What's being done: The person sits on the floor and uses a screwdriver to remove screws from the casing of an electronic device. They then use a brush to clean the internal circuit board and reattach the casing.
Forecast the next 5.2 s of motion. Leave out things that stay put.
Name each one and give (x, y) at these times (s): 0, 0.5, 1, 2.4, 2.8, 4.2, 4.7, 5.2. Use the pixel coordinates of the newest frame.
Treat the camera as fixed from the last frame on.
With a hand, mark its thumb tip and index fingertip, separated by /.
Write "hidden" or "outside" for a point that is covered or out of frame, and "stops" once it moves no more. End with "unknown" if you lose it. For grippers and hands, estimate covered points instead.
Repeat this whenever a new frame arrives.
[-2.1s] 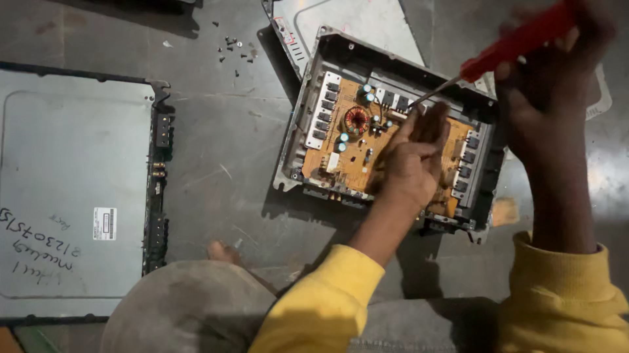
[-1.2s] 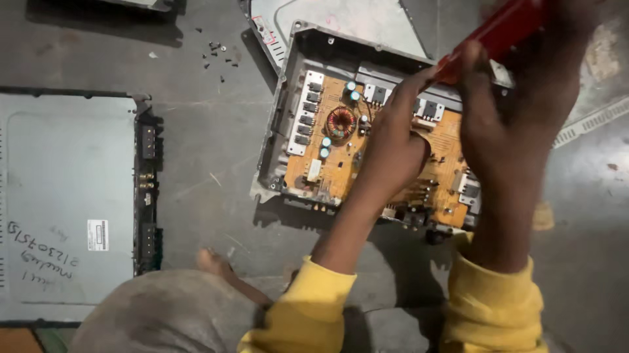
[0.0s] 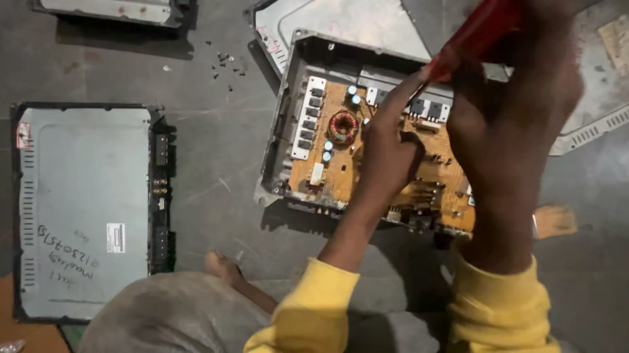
red-handled screwdriver: (452, 54) (447, 58) (447, 47) hidden (498, 110) (627, 215) (564, 200) (557, 186)
left hand: (412, 140)/(423, 68) (421, 101)/(428, 68) (421, 94)/(428, 63) (402, 114)/(414, 76) (383, 85)/(388, 75) (406, 137)/(419, 138) (396, 122)/(405, 137) (394, 129)/(401, 131)
right hand: (442, 68)/(503, 11) (448, 69)/(497, 14) (455, 73)/(512, 8) unknown

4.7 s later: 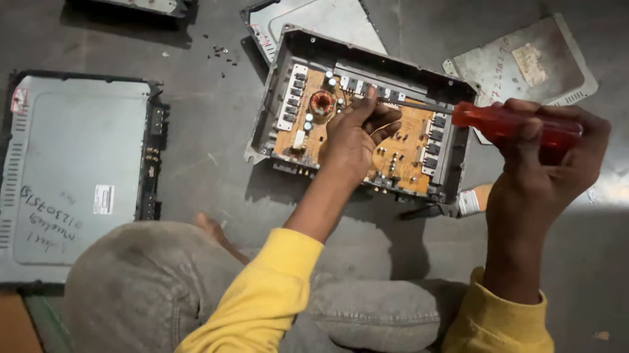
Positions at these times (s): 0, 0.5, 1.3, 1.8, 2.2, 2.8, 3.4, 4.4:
red-handled screwdriver: (477, 118) (474, 114) (477, 96) (462, 73) (459, 44) (459, 40) (450, 42) (452, 36)
small black screw: (377, 98) (378, 95) (409, 93) (401, 93) (400, 87) hidden hidden hidden
left hand: (369, 91)/(376, 105) (367, 95)/(373, 98) (406, 107)/(412, 94) (416, 109)/(419, 95) (416, 106)/(408, 82) (418, 118)/(424, 61) (411, 118)/(429, 79) (404, 114)/(427, 79)
right hand: (526, 119)/(545, 117) (526, 128)/(540, 115) (512, 99)/(513, 91) (477, 78)/(495, 56) (479, 58)/(492, 36) (461, 52)/(490, 20) (459, 54)/outside (458, 48)/(503, 5)

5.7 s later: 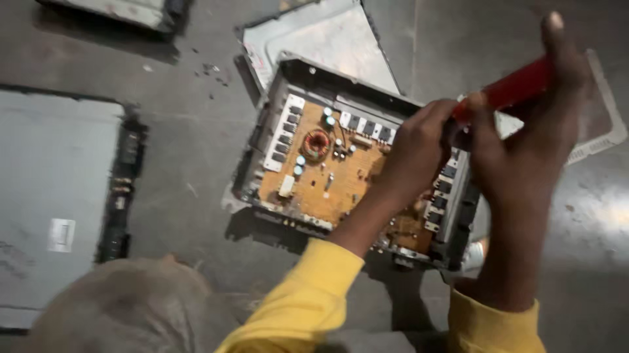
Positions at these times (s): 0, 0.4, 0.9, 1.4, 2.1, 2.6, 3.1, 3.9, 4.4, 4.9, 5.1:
red-handled screwdriver: (482, 102) (459, 105) (460, 109) (480, 128) (528, 255) (522, 240) (540, 254) (517, 241) (511, 227) (401, 119) (389, 114)
small black screw: hidden hidden hidden hidden hidden hidden hidden (414, 188) (417, 165) (348, 117) (346, 119)
left hand: (443, 129)/(458, 103) (438, 124)/(445, 107) (432, 135)/(453, 101) (439, 149)/(443, 124) (223, 52)/(229, 47) (205, 70)/(203, 66) (268, 31)/(262, 31) (406, 177)/(414, 181) (408, 172)/(415, 159) (371, 158)/(367, 112) (372, 156)/(367, 113)
right hand: (480, 103)/(545, 50) (476, 111)/(512, 56) (488, 111)/(517, 77) (490, 82)/(515, 67) (573, 209)/(562, 221) outside/(607, 281) outside outside/(601, 297) outside/(601, 283) (492, 76)/(470, 113) (476, 61)/(450, 102)

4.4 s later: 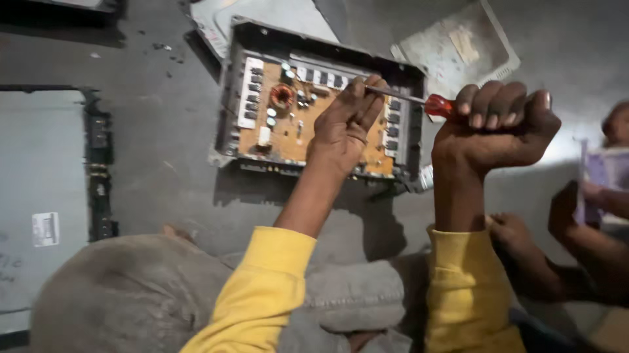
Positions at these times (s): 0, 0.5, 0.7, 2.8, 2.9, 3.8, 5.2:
red-handled screwdriver: (444, 106) (342, 37) (331, 34) (318, 12) (319, 11) outside outside
small black screw: (365, 86) (296, 62) (294, 64) hidden hidden hidden hidden
left hand: (359, 94)/(362, 83) (326, 92)/(312, 56) (325, 90)/(312, 56) (306, 95)/(287, 40) (305, 93)/(287, 38) (306, 87)/(295, 41) (319, 92)/(297, 37)
right hand: (546, 97)/(510, 123) outside/(393, 16) outside/(377, 10) outside unknown

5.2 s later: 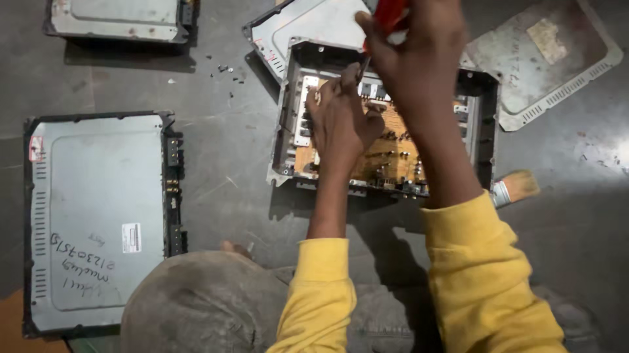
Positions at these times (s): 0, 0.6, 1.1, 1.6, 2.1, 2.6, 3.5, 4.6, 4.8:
red-handled screwdriver: (378, 29) (369, 33) (368, 52) (453, 75) (484, 140) (494, 124) (518, 147) (545, 161) (531, 143)
small black screw: hidden hidden hidden hidden hidden hidden (416, 117) (460, 152) (457, 149)
left hand: (371, 116)/(352, 63) (365, 88)/(355, 62) (369, 71)/(371, 54) (326, 48)/(322, 22) (230, 93)/(217, 88) (341, 92)/(343, 82) (405, 112)/(412, 118) (470, 182)/(470, 150) (471, 181)/(473, 145)
right hand: (369, 18)/outside (376, 21)/outside (373, 7)/(378, 17) (522, 15)/(494, 47) (578, 118)/(536, 153) (603, 95)/(531, 124) (586, 154)/(565, 155) (593, 155)/(569, 154) (572, 133)/(554, 131)

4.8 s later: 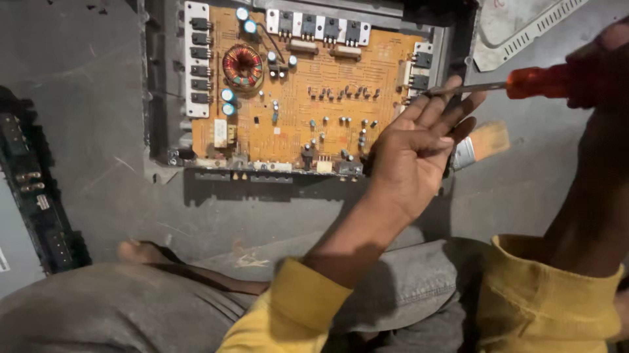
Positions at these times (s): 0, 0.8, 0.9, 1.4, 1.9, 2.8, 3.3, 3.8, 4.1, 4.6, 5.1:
red-handled screwdriver: (536, 82) (556, 24) (540, 21) (536, 38) (546, 39) (567, 52) (589, 41) (573, 59) (557, 46) (520, 24) (498, 89)
left hand: (441, 142)/(452, 84) (403, 112)/(425, 54) (402, 112)/(428, 55) (403, 116)/(428, 58) (422, 90)/(436, 44) (446, 86)/(474, 50) (448, 82)/(462, 51) (457, 91)/(483, 52) (442, 86)/(475, 53) (435, 89)/(463, 41) (414, 69)/(437, 38)
right hand: (607, 64)/(577, 60) outside (550, 14)/outside (555, 24)/outside (554, 36)/outside (569, 59)/outside (552, 52)/outside (569, 39)/outside (565, 22)/outside outside/(570, 26) (541, 37)/(526, 66)

